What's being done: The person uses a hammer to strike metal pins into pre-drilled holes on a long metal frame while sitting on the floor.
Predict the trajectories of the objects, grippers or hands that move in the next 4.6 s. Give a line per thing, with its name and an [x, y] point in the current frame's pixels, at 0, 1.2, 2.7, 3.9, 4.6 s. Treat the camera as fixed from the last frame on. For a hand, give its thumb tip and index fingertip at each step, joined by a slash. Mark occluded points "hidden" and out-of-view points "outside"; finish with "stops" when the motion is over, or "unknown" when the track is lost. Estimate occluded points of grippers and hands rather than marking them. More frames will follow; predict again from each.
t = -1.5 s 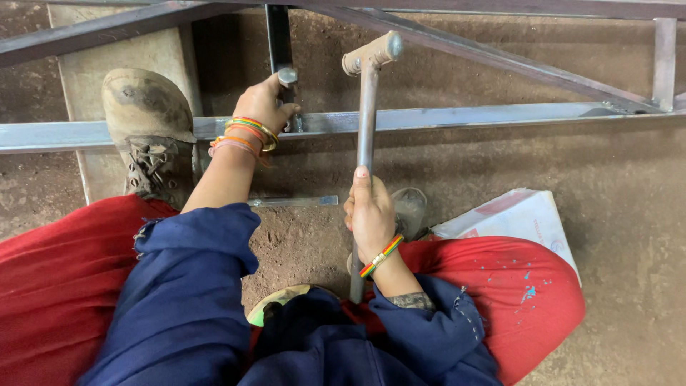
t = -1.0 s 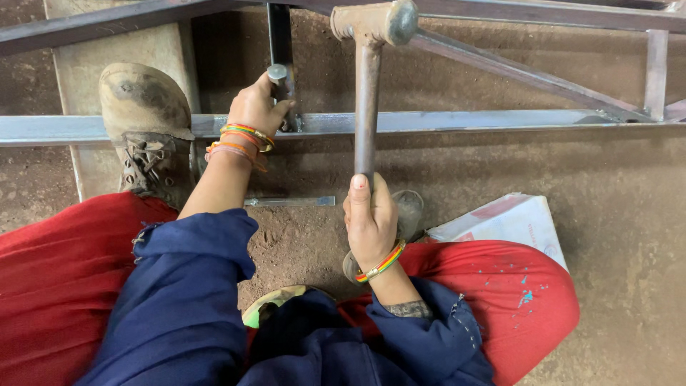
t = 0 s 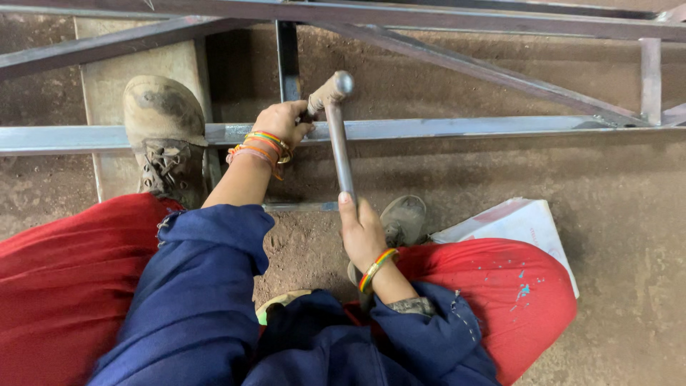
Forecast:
metal hammer: [344, 177] [351, 183] [388, 232] [431, 190] [397, 218]
steel chisel punch: [304, 116] [304, 112] [337, 138] [341, 140] [339, 144]
left hand: [313, 128]/[311, 115] [312, 124]/[309, 110] [346, 148]/[351, 133] stops
right hand: [353, 193]/[350, 204] [351, 199]/[345, 219] [389, 204]/[388, 218] [421, 174]/[418, 186] [393, 190]/[394, 202]

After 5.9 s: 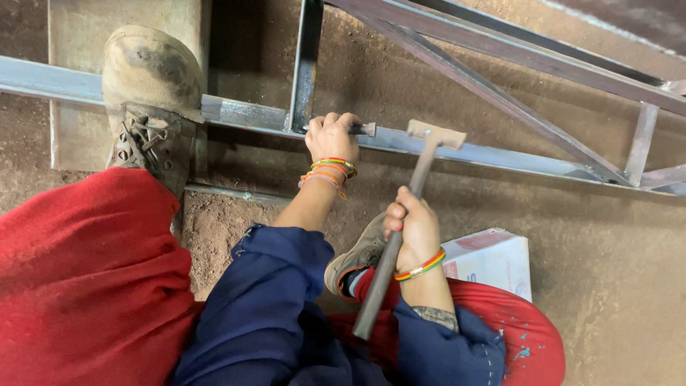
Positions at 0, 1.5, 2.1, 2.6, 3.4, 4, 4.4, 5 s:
metal hammer: [403, 214] [452, 201] [411, 207] [404, 212] [421, 214] [387, 226] [388, 223] [421, 218]
steel chisel punch: [339, 129] [337, 128] [338, 127] [338, 129] [359, 138] [350, 134] stops
left hand: [348, 139]/[357, 124] [348, 135]/[358, 125] [345, 136]/[355, 126] [345, 138]/[356, 127] [370, 147]/[382, 139] stops
right hand: [401, 191]/[401, 198] [452, 182]/[449, 188] [403, 188]/[403, 197] [402, 190]/[404, 199] [428, 185]/[425, 194] [389, 197]/[390, 205] [387, 201]/[390, 208] [417, 195]/[419, 202]

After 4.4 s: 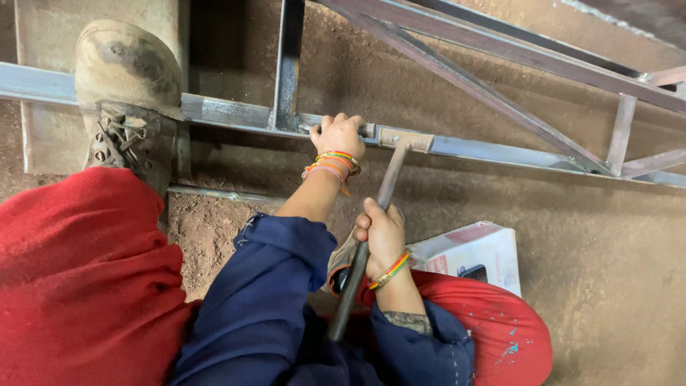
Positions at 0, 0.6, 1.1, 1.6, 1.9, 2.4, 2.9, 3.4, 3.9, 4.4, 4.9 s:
metal hammer: [375, 220] [408, 214] [375, 221] [374, 221] [411, 211] [385, 220] [393, 213] [385, 217] [374, 220] [379, 222] [391, 215]
right hand: [374, 197]/[377, 204] [404, 191]/[406, 198] [378, 194]/[382, 202] [371, 194]/[374, 201] [416, 184]/[416, 191] [384, 191]/[386, 198] [391, 188]/[393, 196] [388, 190]/[392, 198] [370, 195]/[376, 201] [376, 192]/[378, 198] [392, 185]/[393, 191]

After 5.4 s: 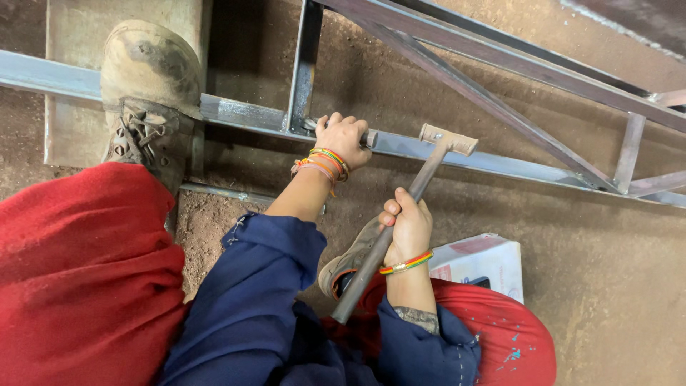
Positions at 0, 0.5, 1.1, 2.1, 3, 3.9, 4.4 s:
metal hammer: [398, 217] [393, 216] [397, 216] [371, 215] [389, 209] [344, 220] [326, 198]
steel chisel punch: [341, 131] [332, 126] [333, 124] [330, 125] [333, 118] [366, 136] [200, 139]
left hand: [365, 152]/[363, 136] [346, 134]/[351, 123] [347, 132]/[353, 122] [347, 136]/[351, 125] [348, 127]/[350, 114] [371, 141]/[370, 129] [215, 119]/[212, 119]
right hand: [402, 189]/[401, 195] [390, 193]/[392, 201] [396, 195]/[400, 201] [365, 194]/[368, 199] [372, 195]/[375, 201] [359, 189]/[358, 190] [322, 190]/[314, 197]

